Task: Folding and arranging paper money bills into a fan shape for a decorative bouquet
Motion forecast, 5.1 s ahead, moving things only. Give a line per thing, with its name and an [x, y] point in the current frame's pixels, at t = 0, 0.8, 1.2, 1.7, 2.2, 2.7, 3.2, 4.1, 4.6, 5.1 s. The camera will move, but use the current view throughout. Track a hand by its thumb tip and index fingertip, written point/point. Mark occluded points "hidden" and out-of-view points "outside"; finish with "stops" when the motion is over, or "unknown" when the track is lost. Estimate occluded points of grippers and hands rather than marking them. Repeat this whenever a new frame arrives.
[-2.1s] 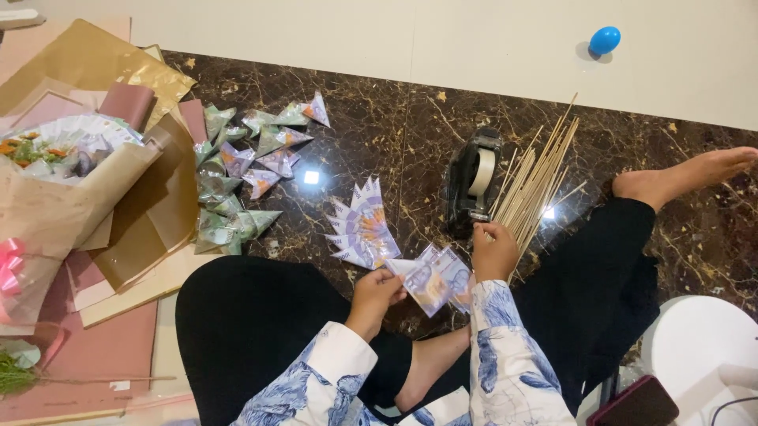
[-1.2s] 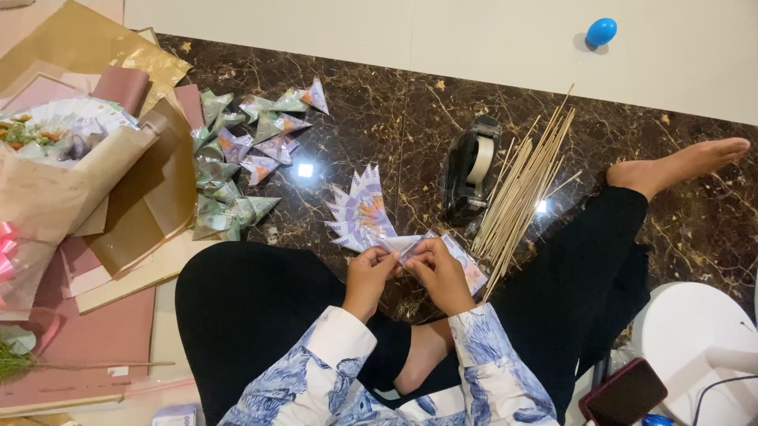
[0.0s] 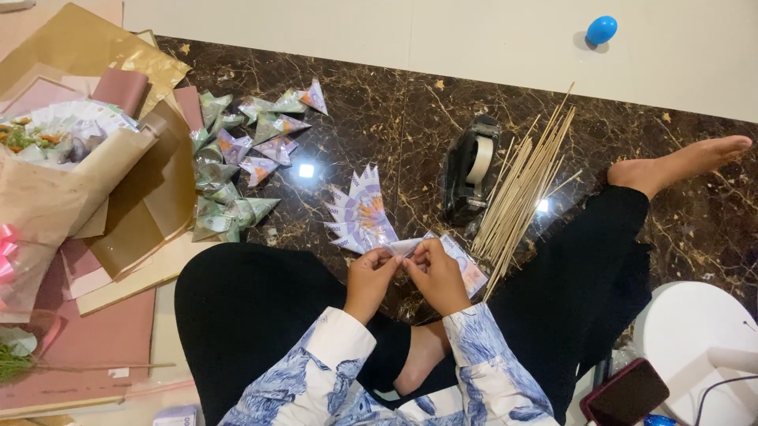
folded purple banknote: [405, 247] [397, 249] [394, 239] [409, 251] [372, 244] [370, 242] [367, 241] hidden hidden hidden
left hand: [400, 258]/[397, 259] [391, 256]/[389, 258] [377, 243]/[375, 245] [380, 258]/[390, 251] [330, 230]/[320, 215] [341, 232]/[332, 217] [340, 234]/[325, 230] [357, 250]/[354, 228] [378, 258]/[380, 239] [380, 268]/[379, 241]
right hand: [403, 264]/[418, 256] [398, 266]/[420, 260] [406, 268]/[423, 264] [414, 255]/[419, 252] [383, 251]/[400, 242] [382, 252]/[405, 234] [370, 256]/[387, 238] [378, 252]/[386, 238] [381, 233]/[384, 226] [372, 228]/[383, 222]

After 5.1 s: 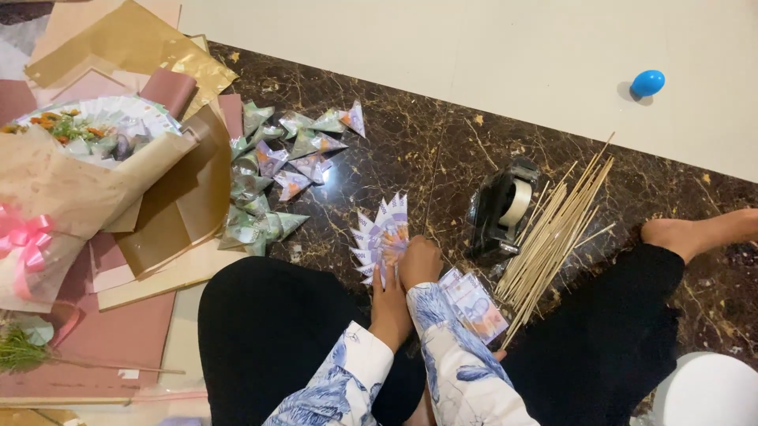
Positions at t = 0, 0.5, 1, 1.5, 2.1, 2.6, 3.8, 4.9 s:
fan of folded purple banknotes: [384, 239] [382, 241] [409, 236] [440, 256] [451, 271] [438, 266] [435, 271] [430, 273]
left hand: [409, 300]/[410, 271] [407, 300]/[409, 272] [412, 296]/[415, 272] [432, 290]/[414, 276] [425, 293]/[425, 283] [422, 281]/[410, 281] [427, 282]/[411, 279] [418, 284]/[403, 278]
right hand: [402, 255]/[413, 250] [398, 257]/[408, 250] [415, 255]/[423, 248] [436, 271]/[439, 275] [434, 299]/[439, 289] [423, 288]/[440, 277] [434, 290]/[445, 276] [429, 296]/[445, 275]

